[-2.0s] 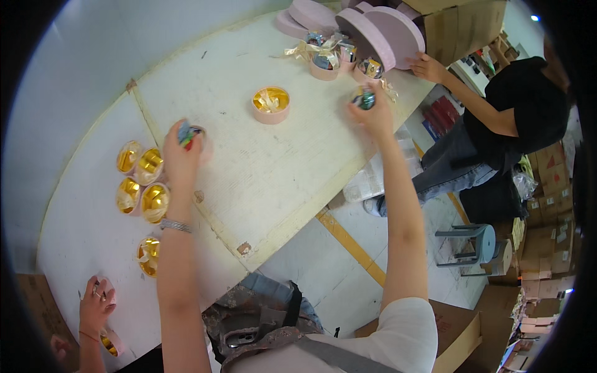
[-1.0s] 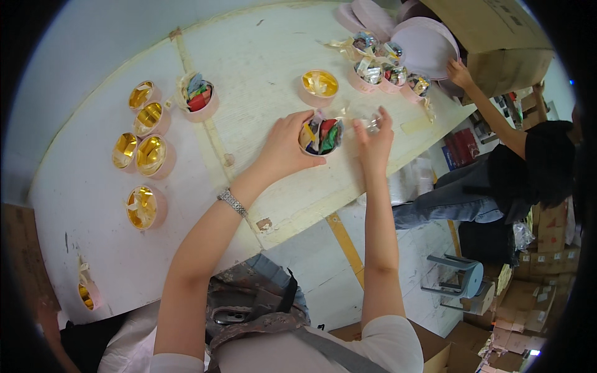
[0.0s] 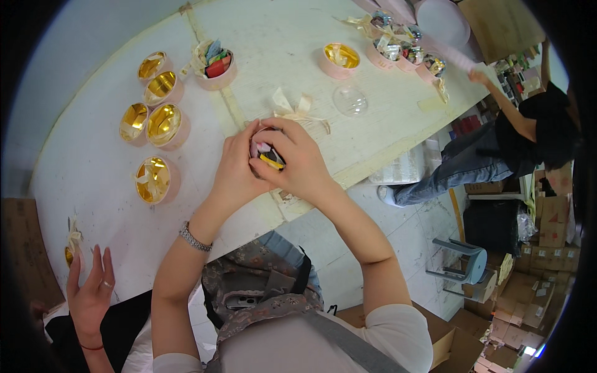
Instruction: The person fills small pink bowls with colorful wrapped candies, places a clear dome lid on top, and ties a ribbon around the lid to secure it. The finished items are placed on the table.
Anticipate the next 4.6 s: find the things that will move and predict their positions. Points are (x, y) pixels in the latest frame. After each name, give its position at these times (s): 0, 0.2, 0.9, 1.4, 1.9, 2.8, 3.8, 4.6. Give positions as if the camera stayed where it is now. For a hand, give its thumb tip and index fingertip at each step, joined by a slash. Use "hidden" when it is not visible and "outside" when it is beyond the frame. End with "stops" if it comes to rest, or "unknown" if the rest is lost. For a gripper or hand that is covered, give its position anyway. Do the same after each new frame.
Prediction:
pink gold-lined bowl with ribbon: (267, 154) (265, 158) (275, 171) (283, 157) stops
bunch of colorful wrapped candies: (268, 154) (267, 156) (277, 165) (343, 127) (204, 198) (203, 206) (189, 208) (196, 214)
pink gold-lined bowl with ribbon: (157, 180) (157, 180) (157, 180) (157, 180) (188, 205) (203, 204) (192, 211) (189, 218)
left hand: (278, 179)/(252, 120) (282, 181)/(242, 114) (290, 198)/(257, 119) (228, 174)/(192, 139) (178, 191)/(172, 183) (198, 208)/(188, 190) (173, 185)/(187, 191) (170, 201)/(174, 193)
right hand: (256, 162)/(259, 138) (259, 162)/(258, 147) (267, 171)/(268, 151) (356, 101)/(349, 92) (193, 174)/(191, 158) (199, 215)/(192, 209) (199, 212)/(189, 196) (216, 211)/(200, 208)

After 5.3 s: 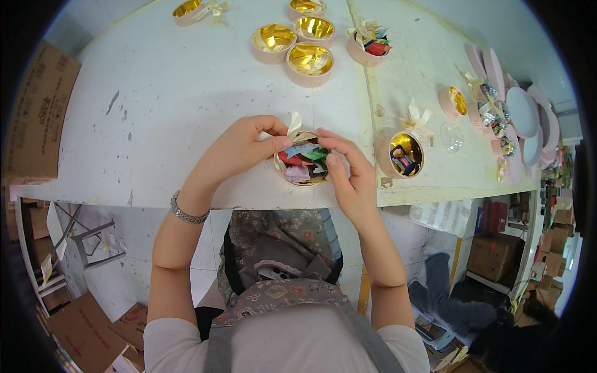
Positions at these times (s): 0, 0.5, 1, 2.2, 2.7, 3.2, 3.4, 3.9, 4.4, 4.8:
bunch of colorful wrapped candies: (304, 160) (298, 157) (304, 154) (298, 152) (299, 152) (303, 151) (303, 151) (296, 148) (293, 139) (304, 140)
pink gold-lined bowl with ribbon: (303, 159) (298, 154) (301, 158) (296, 158) (298, 156) (300, 155) (301, 156) (297, 153) (291, 147) (307, 146)
left hand: (285, 140)/(284, 139) (269, 127)/(277, 121) (291, 143)/(289, 129) (290, 138)/(289, 129) (287, 134)/(288, 128) (296, 147)/(296, 130) (297, 147)/(298, 129) (294, 164)/(293, 126) (288, 156)/(282, 119) (298, 155)/(298, 116)
right hand: (319, 169)/(322, 143) (293, 170)/(302, 148) (306, 179)/(325, 148) (317, 181)/(315, 161) (320, 177)/(332, 146) (313, 180)/(322, 154) (309, 182)/(315, 152) (311, 156)/(316, 146) (312, 150)/(317, 143) (325, 147)/(330, 143)

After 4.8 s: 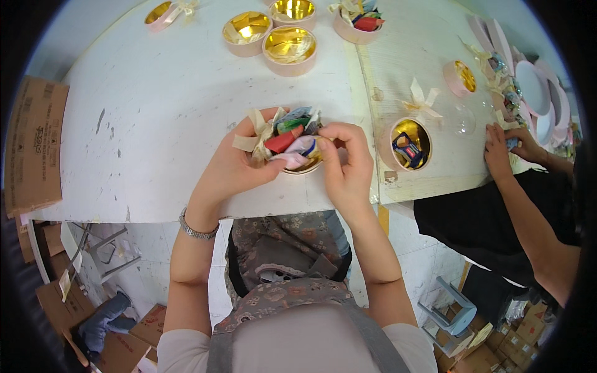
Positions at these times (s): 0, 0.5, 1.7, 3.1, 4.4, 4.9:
bunch of colorful wrapped candies: (293, 138) (299, 148) (263, 194) (166, 230) (174, 157) (256, 157)
pink gold-lined bowl with ribbon: (296, 146) (298, 152) (262, 195) (166, 233) (180, 165) (255, 159)
dark blue wrapped candy: (407, 149) (407, 149) (407, 149) (407, 149) (399, 160) (263, 171)
left hand: (287, 157)/(284, 111) (280, 156)/(284, 120) (254, 196)/(245, 167) (154, 224)/(154, 210) (148, 148)/(157, 135) (243, 155)/(247, 137)
right hand: (318, 142)/(323, 139) (324, 176)/(326, 162) (284, 204)/(280, 200) (165, 242)/(153, 191) (395, 171)/(403, 161) (288, 188)/(274, 162)

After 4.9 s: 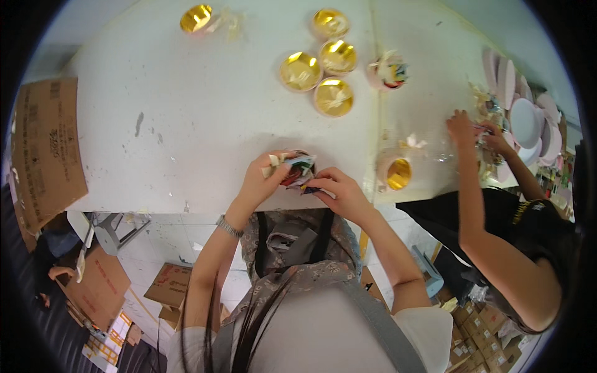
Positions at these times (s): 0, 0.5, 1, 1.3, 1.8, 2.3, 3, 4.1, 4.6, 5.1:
clear dome lid: (442, 152) (442, 152) (442, 152) (448, 143) (313, 181) (315, 189) (308, 187) (297, 181) (298, 191) (298, 191)
bunch of colorful wrapped candies: (298, 170) (298, 156) (293, 161) (300, 166) (311, 184) (314, 188) (308, 189) (297, 180) stops
pink gold-lined bowl with ribbon: (298, 171) (301, 157) (293, 161) (300, 167) (312, 180) (315, 186) (308, 186) (297, 178) (299, 182) (295, 186)
dark blue wrapped candy: (311, 189) (309, 187) (306, 173) (314, 177) hidden hidden hidden hidden hidden hidden
left hand: (290, 168)/(290, 152) (300, 163)/(291, 146) (292, 169)/(287, 146) (285, 162)/(284, 146) (303, 194)/(303, 165) (306, 186)/(304, 166) (293, 177)/(286, 166) (295, 188)/(288, 166) (294, 182)/(294, 159) (298, 184)/(297, 169)
right hand: (319, 192)/(313, 177) (322, 175)/(316, 171) (352, 171)/(349, 161) (444, 142)/(457, 137) (313, 188)/(313, 157) (312, 201)/(305, 187) (303, 193)/(299, 175) (304, 191)/(306, 162) (304, 178)/(305, 163) (312, 179)/(308, 173)

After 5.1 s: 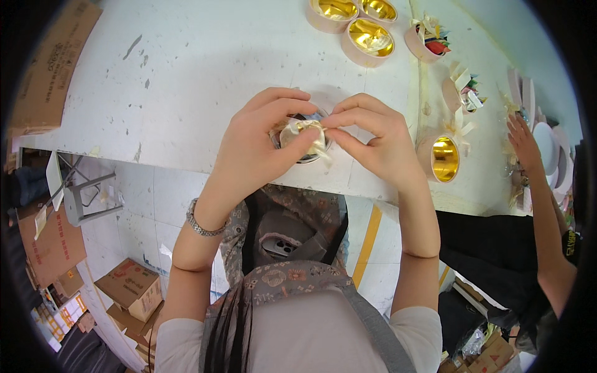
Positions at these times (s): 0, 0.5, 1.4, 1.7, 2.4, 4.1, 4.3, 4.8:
clear dome lid: (302, 135) (302, 135) (302, 135) (302, 135) (280, 129) (222, 23) stops
bunch of colorful wrapped candies: (302, 138) (302, 138) (302, 138) (295, 136) (280, 132) (222, 25) stops
pink gold-lined bowl with ribbon: (302, 139) (302, 146) (280, 138) (285, 141) (282, 131) (225, 29) stops
pink bowl of candies with ribbon: (461, 93) (461, 93) (461, 93) (461, 93) (461, 93) (375, 98) (365, 112) (350, 139)
left hand: (308, 132)/(310, 110) (304, 129)/(301, 125) (265, 116)/(261, 86) (283, 122)/(291, 115) (284, 172)/(271, 89) (353, 120)/(356, 66) (332, 116)/(331, 80) (316, 115)/(314, 108)
right hand: (329, 135)/(326, 119) (329, 132)/(323, 120) (312, 133)/(315, 126) (312, 131)/(312, 120) (295, 161)/(292, 95) (371, 136)/(395, 51) (369, 151)/(406, 69) (348, 176)/(376, 112)

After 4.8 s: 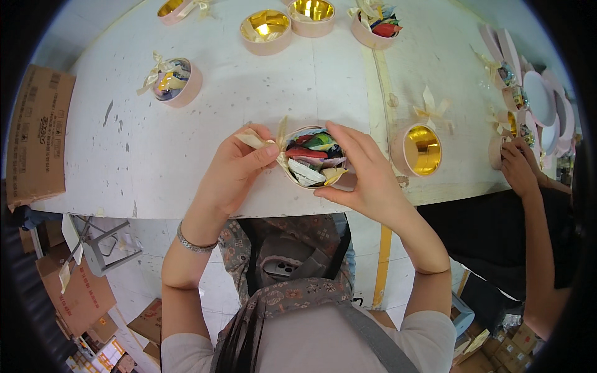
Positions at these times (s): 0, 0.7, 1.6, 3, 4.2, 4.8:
pink bowl of candies with ribbon: (314, 158) (318, 156) (271, 162) (266, 170) (283, 157) (275, 155)
clear dome lid: hidden hidden (339, 138) (284, 158) (287, 145) (277, 148)
left hand: (272, 145)/(272, 137) (253, 147)/(257, 129) (275, 178)/(265, 130) (250, 161)/(251, 138) (271, 167)/(276, 129) (290, 179)/(273, 110)
right hand: (322, 194)/(330, 124) (462, 69)/(487, 60) (335, 143)/(342, 102) (283, 184)/(273, 143) (275, 182)/(289, 125) (308, 155)/(298, 127)

